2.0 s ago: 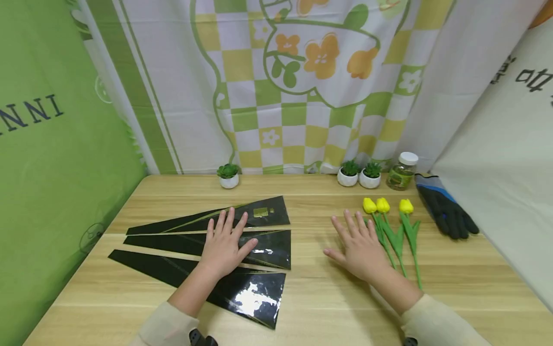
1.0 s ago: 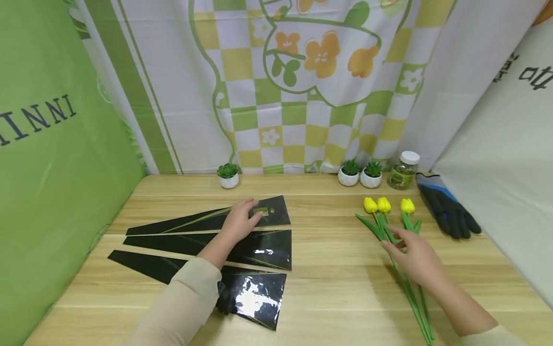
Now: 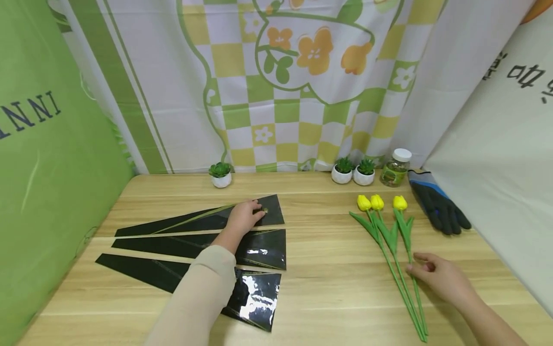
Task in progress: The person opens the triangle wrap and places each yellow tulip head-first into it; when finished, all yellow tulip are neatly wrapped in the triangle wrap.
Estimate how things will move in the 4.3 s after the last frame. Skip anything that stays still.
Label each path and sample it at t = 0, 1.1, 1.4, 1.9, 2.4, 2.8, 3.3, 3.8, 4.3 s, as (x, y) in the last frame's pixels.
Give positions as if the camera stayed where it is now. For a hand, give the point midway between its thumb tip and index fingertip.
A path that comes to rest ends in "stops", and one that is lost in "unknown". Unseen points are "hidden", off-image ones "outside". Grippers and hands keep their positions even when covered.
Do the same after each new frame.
yellow tulip: (410, 257) (420, 249) (410, 218) (370, 197) (357, 199) (329, 203) (306, 205) (302, 208) (299, 215)
right hand: (412, 257) (423, 249) (409, 225) (361, 203) (343, 201) (319, 205) (300, 208) (297, 210) (297, 216)

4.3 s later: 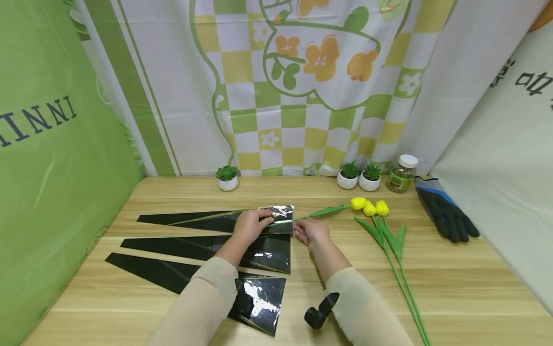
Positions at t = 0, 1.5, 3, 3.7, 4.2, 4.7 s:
yellow tulip: (304, 218) (306, 218) (284, 221) (284, 221) (277, 219) (261, 218)
right hand: (302, 220) (326, 213) (299, 218) (334, 213) (326, 211) (309, 211)

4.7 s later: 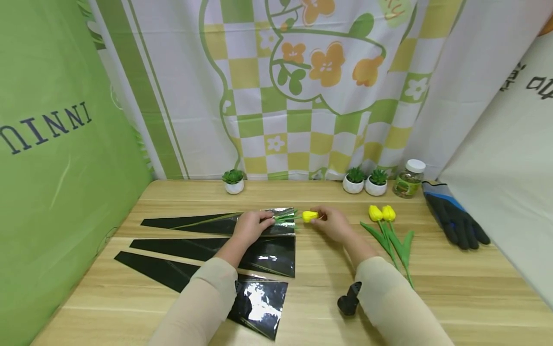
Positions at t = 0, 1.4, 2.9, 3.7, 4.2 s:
yellow tulip: (266, 221) (235, 223) (231, 218) (231, 210) (230, 207)
black triangular flower wrap: (229, 224) (228, 223) (226, 218) (224, 211) (223, 209)
left hand: (279, 217) (278, 216) (278, 213) (276, 205) (274, 202)
right hand: (314, 215) (291, 220) (359, 247) (408, 277) (405, 281)

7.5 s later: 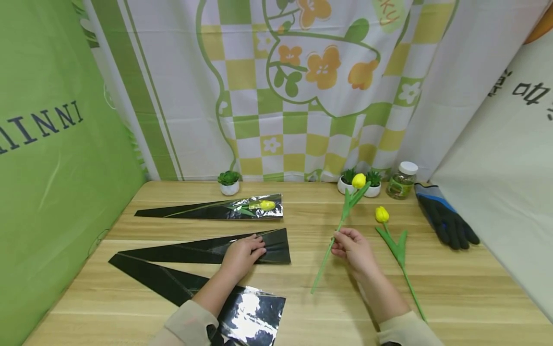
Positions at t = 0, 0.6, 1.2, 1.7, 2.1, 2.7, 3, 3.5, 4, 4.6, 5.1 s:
yellow tulip: (340, 226) (350, 219) (327, 227) (311, 231) (309, 236) (305, 240) (307, 242) (311, 241) (301, 242) (281, 245) (280, 246)
right hand: (338, 232) (345, 222) (316, 230) (301, 235) (303, 240) (309, 243) (320, 233) (329, 237) (320, 239) (300, 243) (330, 237)

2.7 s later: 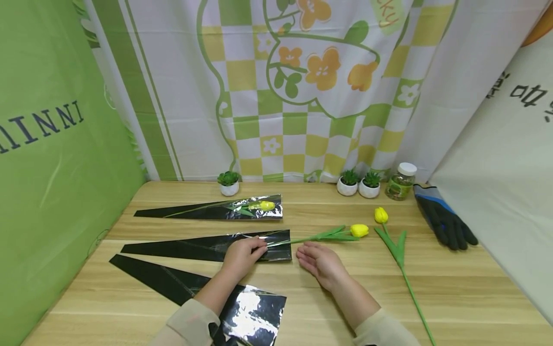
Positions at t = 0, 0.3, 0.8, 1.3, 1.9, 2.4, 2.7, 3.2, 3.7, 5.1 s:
yellow tulip: (304, 240) (306, 242) (311, 241) (301, 242) (280, 245) (280, 247) (279, 246) (268, 245) (248, 246) (228, 246)
right hand: (309, 244) (319, 233) (328, 237) (320, 240) (299, 243) (329, 237) (336, 241) (322, 241) (302, 241) (287, 246)

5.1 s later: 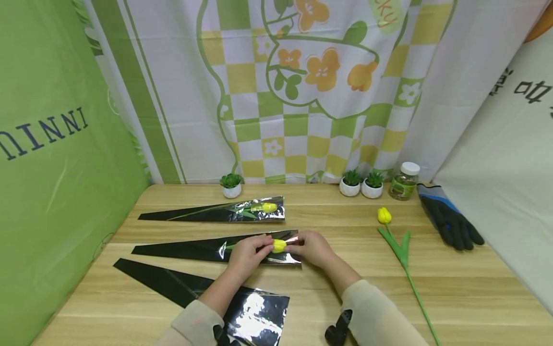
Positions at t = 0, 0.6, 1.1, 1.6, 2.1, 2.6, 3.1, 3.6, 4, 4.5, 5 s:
yellow tulip: (230, 248) (226, 244) (220, 234) (218, 229) stops
yellow tulip: (407, 270) (407, 270) (407, 270) (407, 270) (407, 270) (407, 270) (411, 271) (396, 257) (383, 246) (368, 232) (351, 231)
black triangular flower wrap: (229, 249) (227, 244) (221, 235) (220, 230) stops
black triangular flower wrap: (213, 297) (213, 297) (213, 297) (213, 297) (213, 297) (213, 297) (213, 297) (207, 285) (208, 282) (215, 273) (214, 273)
left hand: (279, 243) (277, 241) (270, 231) (269, 226) (268, 225) (266, 226) (261, 249) (272, 285) (277, 286) (287, 270) (287, 267)
right hand: (289, 247) (320, 241) (361, 243) (398, 258) (410, 272) (410, 278) (414, 276) (401, 263) (387, 252) (368, 241) (354, 237)

